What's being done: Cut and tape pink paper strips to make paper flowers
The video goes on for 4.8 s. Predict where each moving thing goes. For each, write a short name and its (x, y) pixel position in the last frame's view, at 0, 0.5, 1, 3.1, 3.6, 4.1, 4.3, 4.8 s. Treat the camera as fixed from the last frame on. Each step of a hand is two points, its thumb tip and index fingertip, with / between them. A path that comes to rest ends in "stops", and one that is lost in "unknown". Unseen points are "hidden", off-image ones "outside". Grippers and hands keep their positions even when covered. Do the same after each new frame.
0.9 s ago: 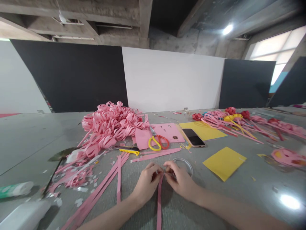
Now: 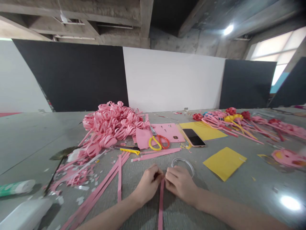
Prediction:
pink paper strip: (120, 180) (120, 180) (120, 180) (120, 180) (121, 191) (124, 192) (132, 206) (160, 199)
left hand: (162, 175)/(163, 180) (159, 168)/(158, 175) (163, 172)/(165, 176) (120, 152)/(120, 153) (125, 151)/(125, 148) (124, 156)/(125, 156) (140, 159)/(141, 159) (161, 173)/(160, 168)
right hand: (166, 178)/(168, 184) (170, 179)/(167, 181) (171, 171)/(166, 164) (170, 174)/(164, 163) (170, 175)/(164, 164) (170, 175)/(165, 163) (170, 175)/(165, 163) (171, 164)/(165, 164)

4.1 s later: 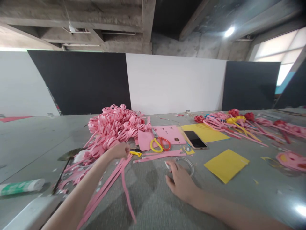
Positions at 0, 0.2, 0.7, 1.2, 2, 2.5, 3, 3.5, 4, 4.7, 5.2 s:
pink paper strip: (126, 188) (132, 194) (159, 196) (159, 199) (159, 200) (159, 201) (161, 201) (158, 201) (162, 202) (166, 204) (169, 197)
left hand: (126, 158)/(127, 157) (142, 160)/(142, 160) (162, 174)/(161, 169) (160, 177)/(162, 172) (160, 178)/(162, 171) (160, 178)/(163, 171) (160, 178)/(162, 172) (161, 175)/(162, 174) (160, 176)/(165, 176) (162, 177)/(162, 182) (158, 166)/(156, 173)
right hand: (171, 176)/(166, 164) (171, 176)/(166, 164) (171, 166)/(166, 165) (167, 169)/(163, 168) (166, 173)/(162, 160) (166, 173)/(161, 162) (166, 173)/(161, 163) (167, 174)/(162, 165) (167, 174)/(165, 177) (168, 178)/(169, 184) (170, 178)/(169, 181)

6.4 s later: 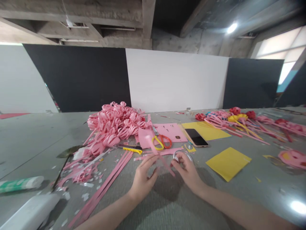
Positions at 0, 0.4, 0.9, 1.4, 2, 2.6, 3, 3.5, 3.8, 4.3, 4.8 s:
pink paper strip: (162, 158) (175, 186) (171, 191) (162, 197) (159, 200) (159, 201) (159, 201) (159, 202) (161, 202) (170, 201) (162, 203)
roll of white tape: (183, 159) (182, 159) (178, 164) stops
left hand: (158, 168)/(162, 157) (164, 186)/(179, 183) (159, 161)/(162, 160) (161, 163)/(161, 170) (165, 171)/(168, 171) (166, 172)/(167, 170) (167, 173)/(169, 173) (165, 174)/(170, 176) (167, 176)/(171, 176) (166, 174)/(171, 174) (163, 172)/(166, 175)
right hand: (174, 161)/(176, 163) (173, 161)/(177, 162) (168, 177)/(171, 174) (168, 176)/(165, 174) (171, 166)/(166, 165) (169, 170)/(167, 151) (169, 170)/(166, 153) (169, 169)/(165, 154) (169, 169)/(165, 156) (171, 169)/(167, 160) (171, 174)/(165, 163)

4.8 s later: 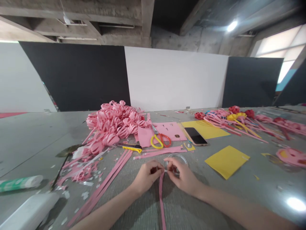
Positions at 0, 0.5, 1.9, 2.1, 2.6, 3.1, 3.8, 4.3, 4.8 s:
pink paper strip: (161, 201) (163, 201) (161, 201) (162, 202) (160, 197) (172, 155) (166, 151) (162, 151) hidden
pink paper strip: hidden hidden hidden hidden hidden hidden hidden (113, 176) (112, 192)
left hand: (162, 170)/(165, 173) (162, 171)/(164, 175) (163, 169)/(161, 175) (165, 171)/(165, 175) (160, 162)/(160, 168) (166, 134)/(170, 125) (148, 153)/(152, 145) (131, 150)/(129, 148) (136, 148)/(135, 146)
right hand: (171, 172)/(164, 162) (169, 171)/(169, 174) (167, 177)/(168, 174) (168, 175)/(169, 174) (169, 173)/(169, 172) (169, 175)/(169, 175) stops

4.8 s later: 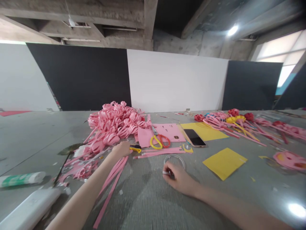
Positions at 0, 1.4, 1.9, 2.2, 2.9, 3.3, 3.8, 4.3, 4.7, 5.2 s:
pink paper strip: (111, 190) (169, 202) (167, 206) (164, 198) (164, 197) (161, 199) (158, 199) (160, 200) (161, 200) (156, 197)
roll of white tape: (175, 164) (179, 159) (174, 160) (174, 160) (174, 160) (175, 160) (174, 160) (175, 160) (175, 161) (175, 163)
left hand: (135, 148)/(135, 146) (162, 171)/(162, 170) (161, 173)/(161, 173) (162, 174)/(162, 174) (160, 174)/(162, 175) (162, 169)/(162, 176) (161, 168)/(164, 171) (161, 171)/(162, 175) (162, 169)/(163, 174) (160, 162)/(158, 168)
right hand: (167, 176)/(166, 175) (169, 163)/(165, 164) (167, 167)/(163, 152) (167, 168)/(162, 154) (168, 168)/(162, 156) (168, 168)/(162, 158) (168, 169)/(162, 160) (168, 171)/(166, 175) (169, 171)/(168, 176) (168, 173)/(165, 174)

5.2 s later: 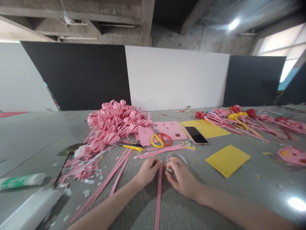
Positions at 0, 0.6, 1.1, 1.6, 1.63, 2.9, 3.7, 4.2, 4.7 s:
pink paper strip: (159, 197) (151, 198) (167, 196) (160, 180) (161, 175) (167, 188) (166, 193) (162, 196) (161, 196)
roll of white tape: (177, 162) (177, 161) (180, 160) (188, 158) (188, 158) (182, 161) stops
left hand: (161, 161)/(160, 167) (164, 161)/(162, 167) (167, 163)/(166, 167) (167, 167)/(165, 166) (166, 166)/(164, 164) (159, 166)/(162, 156) (165, 160)/(162, 168) (167, 165)/(166, 168) (167, 166)/(167, 169)
right hand: (170, 172)/(167, 173) (165, 176)/(170, 171) (168, 167)/(172, 164) (175, 156)/(179, 157) (175, 155)/(179, 157) (168, 166)/(172, 164) (173, 161)/(167, 161) (172, 163)/(168, 151) (171, 164)/(167, 153)

